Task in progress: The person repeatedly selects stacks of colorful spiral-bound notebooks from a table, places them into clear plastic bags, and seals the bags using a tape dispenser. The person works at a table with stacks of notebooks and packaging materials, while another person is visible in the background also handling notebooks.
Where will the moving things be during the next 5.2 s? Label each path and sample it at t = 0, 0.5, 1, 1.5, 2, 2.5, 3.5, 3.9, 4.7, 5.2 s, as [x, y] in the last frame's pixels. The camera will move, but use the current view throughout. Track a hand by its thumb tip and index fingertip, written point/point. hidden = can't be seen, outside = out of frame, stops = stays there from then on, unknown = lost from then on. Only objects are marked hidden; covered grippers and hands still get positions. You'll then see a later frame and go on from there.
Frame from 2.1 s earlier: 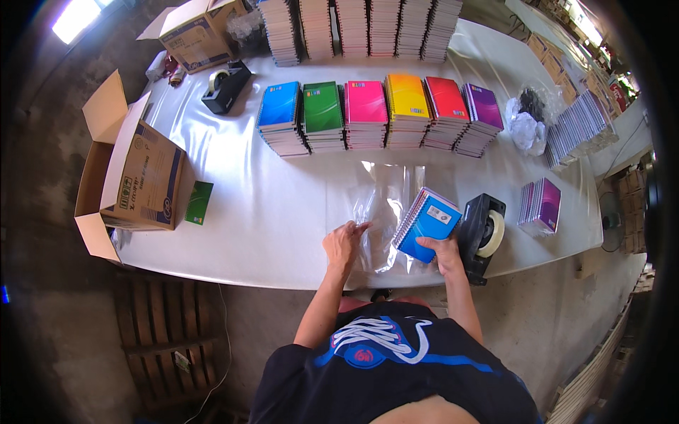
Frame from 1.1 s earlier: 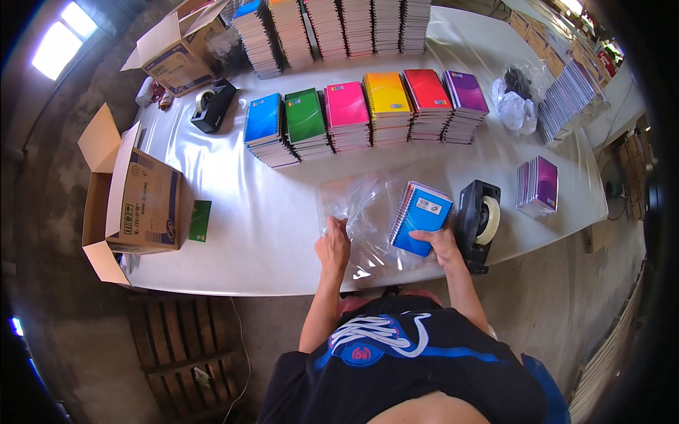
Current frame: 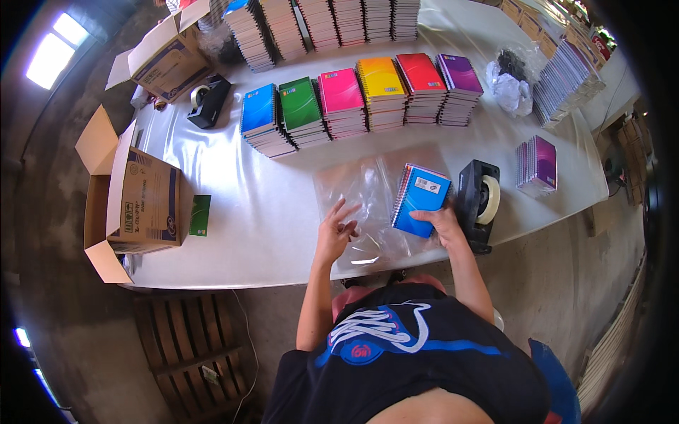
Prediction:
bundle of spiral notebooks with blue cover: [420, 201] [401, 193] [402, 202] [385, 201] [385, 194] [385, 196] [389, 201] [389, 199] [390, 198] [385, 196]
clear plastic wrapping sheet: [371, 210] [368, 211] [372, 212] [377, 214] [384, 208] [384, 208] [404, 207] [408, 203] [401, 199] [392, 203]
left hand: [355, 222]/[343, 197] [359, 216]/[328, 192] [353, 221]/[342, 222] [365, 231]/[343, 189] [400, 228]/[363, 173] [389, 222]/[384, 187] [392, 229]/[388, 193] [393, 228]/[389, 192] [390, 225]/[391, 189] [389, 224]/[404, 189]
right hand: [412, 215]/[420, 189] [398, 211]/[402, 181] [398, 216]/[396, 198] [384, 215]/[387, 203] [380, 212]/[404, 170] [383, 202]/[406, 166] [451, 196]/[464, 190] [448, 201]/[459, 197] [445, 198]/[445, 198] [403, 215]/[405, 206]

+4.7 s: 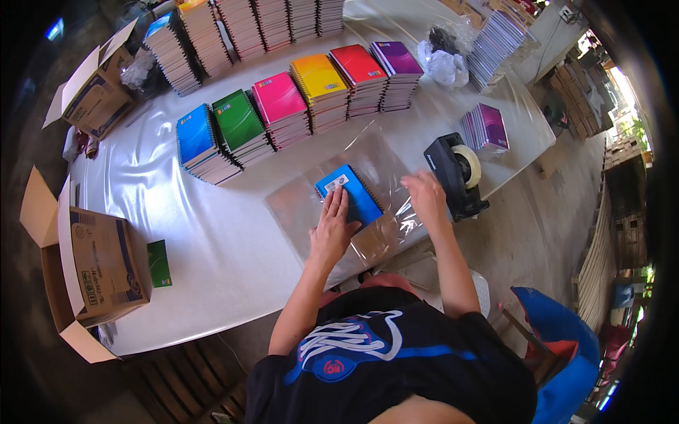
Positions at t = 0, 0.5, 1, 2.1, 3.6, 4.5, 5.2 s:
clear plastic wrapping sheet: [366, 197] [360, 203] [364, 202] [351, 217] [362, 207] stops
left hand: [357, 224]/[348, 188] [355, 224]/[363, 185] [358, 225]/[357, 197] [363, 224]/[360, 198] [349, 213]/[334, 189] [348, 215]/[333, 190] [351, 211]/[311, 199]
right hand: [405, 184]/[404, 183] [368, 211]/[367, 202] [411, 184]/[405, 166] [360, 191]/[333, 192] [481, 185]/[482, 183] [465, 206]/[458, 193] [354, 204]/[357, 161]

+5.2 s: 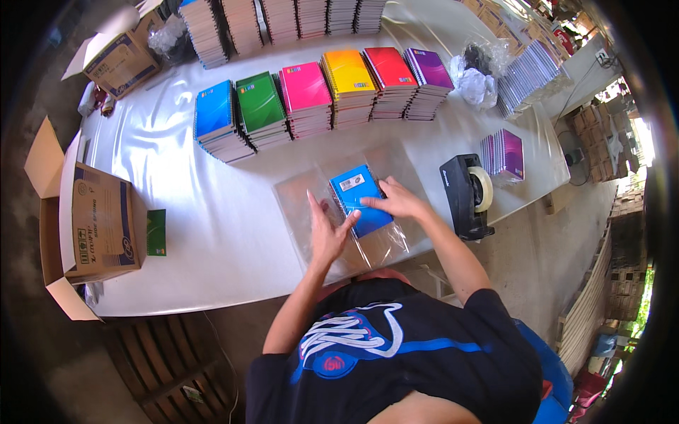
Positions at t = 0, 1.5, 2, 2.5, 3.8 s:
bundle of spiral notebooks with blue cover: [361, 200] [348, 206] [352, 207] [347, 206] [346, 211]
clear plastic wrapping sheet: [365, 212] [349, 208] [353, 211] [351, 213] [349, 215]
left hand: [358, 213]/[320, 194] [324, 252]/[343, 215] [322, 257]/[349, 219] [318, 256]/[346, 210] [316, 256]/[354, 216]
right hand: [362, 206]/[372, 164] [364, 236]/[367, 195] [364, 244]/[347, 221] [452, 214]/[458, 191] [341, 203]/[325, 147]

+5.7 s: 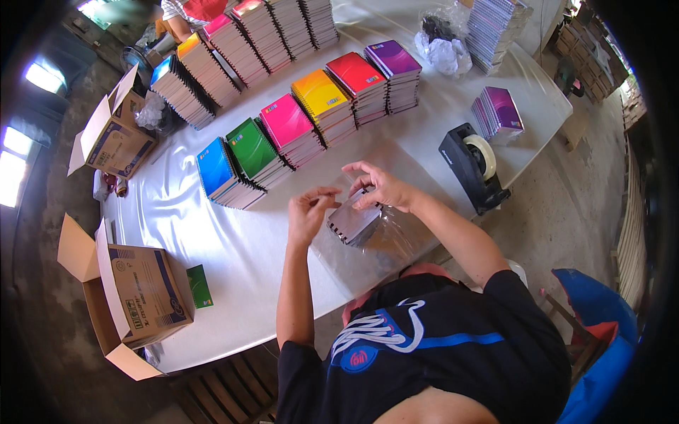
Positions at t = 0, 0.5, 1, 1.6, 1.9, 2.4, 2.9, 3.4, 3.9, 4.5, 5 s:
bundle of spiral notebooks with blue cover: [355, 217] [359, 223] [353, 219] [356, 217] [356, 218] [358, 217] [357, 215] [358, 216] [364, 220] [336, 210] [364, 214]
clear plastic wrapping sheet: [363, 220] [364, 224] [355, 220] [364, 216] [365, 217] [367, 216] [366, 215] [363, 214] [369, 217] [351, 208] [364, 215]
left hand: [329, 196]/[338, 188] [343, 209]/[342, 209] [356, 233]/[350, 207] [354, 232]/[359, 222] [353, 236]/[357, 223] [358, 235]/[364, 222] [354, 236]/[360, 223] [360, 238]/[349, 222] [361, 244]/[358, 218] [324, 226]/[295, 189] [366, 240]/[335, 213]
right hand: [356, 207]/[343, 172] [354, 205]/[350, 199] [382, 225]/[372, 225] [498, 182]/[496, 193] [503, 216]/[497, 217] [512, 212]/[506, 220] [512, 215]/[511, 216] [394, 217]/[382, 232] [366, 229]/[366, 247] [405, 225]/[403, 194] [372, 241]/[374, 191]

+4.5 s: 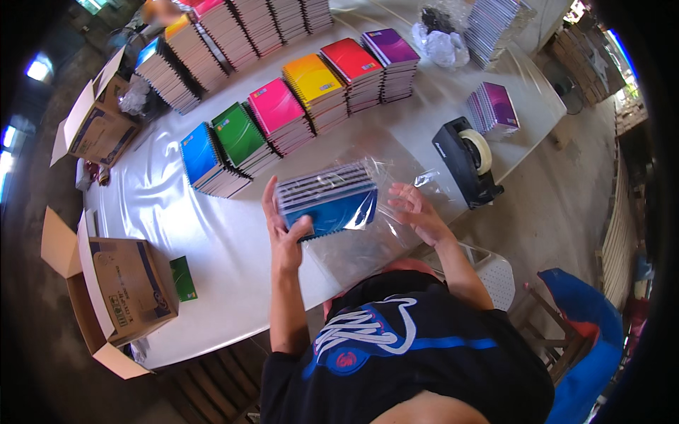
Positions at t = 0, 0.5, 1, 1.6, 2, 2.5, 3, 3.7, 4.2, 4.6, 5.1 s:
bundle of spiral notebooks with blue cover: [327, 201] [354, 205] [353, 205] [356, 207] [354, 207] [352, 205] [357, 205] [352, 205] [356, 204] [356, 203] [363, 206]
clear plastic wrapping sheet: [342, 199] [354, 206] [354, 207] [356, 208] [358, 213] [354, 209] [360, 210] [358, 210] [358, 207] stops
left hand: [314, 218]/[283, 178] [355, 232]/[324, 204] [362, 237]/[357, 218] [354, 254]/[327, 211] [344, 250]/[355, 208] [333, 255]/[351, 208] [338, 241]/[362, 202] [334, 245]/[364, 206] [336, 248]/[373, 206] [340, 253]/[374, 208] [374, 224]/[371, 209]
right hand: [397, 217]/[394, 185] [362, 233]/[365, 181] [387, 216]/[385, 208] [389, 225]/[379, 192] [385, 238]/[359, 219] [335, 181]/[328, 179] [503, 167]/[504, 164] [498, 199]/[494, 202] [417, 180]/[397, 131] [398, 180]/[368, 136] [382, 206]/[371, 164]

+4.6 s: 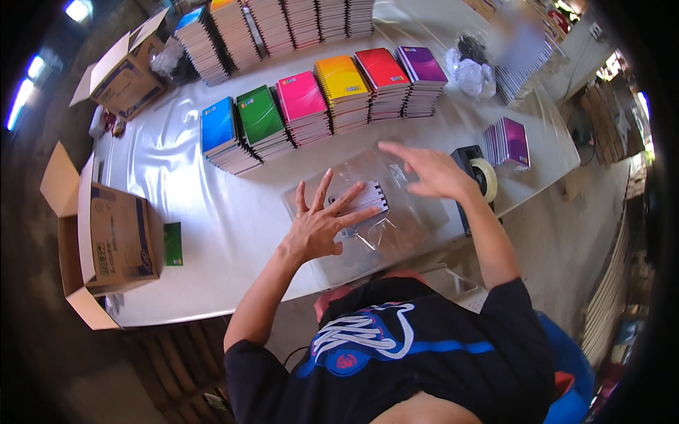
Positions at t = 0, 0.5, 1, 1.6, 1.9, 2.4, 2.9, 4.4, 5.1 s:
bundle of spiral notebooks with blue cover: [360, 205] [366, 209] [364, 215] [362, 219] [352, 219] [363, 217] [362, 216] [364, 216] [534, 127]
clear plastic wrapping sheet: [363, 211] [366, 209] [364, 210] [362, 219] [354, 219] [363, 217] [362, 216] [364, 216] [534, 127]
left hand: [333, 249]/[376, 213] [372, 229]/[373, 214] [361, 188]/[352, 183] [354, 207]/[357, 197] [352, 229]/[354, 195] [346, 232]/[364, 222] [347, 232]/[364, 222] [327, 206]/[324, 190] [383, 232]/[367, 199]
right hand: [405, 192]/[386, 143] [385, 212]/[384, 169] [367, 205]/[375, 165] [369, 204]/[369, 197] [371, 210]/[366, 207] [496, 211]/[494, 216] [503, 246]/[498, 251] [374, 240]/[393, 217] [529, 146]/[551, 124]

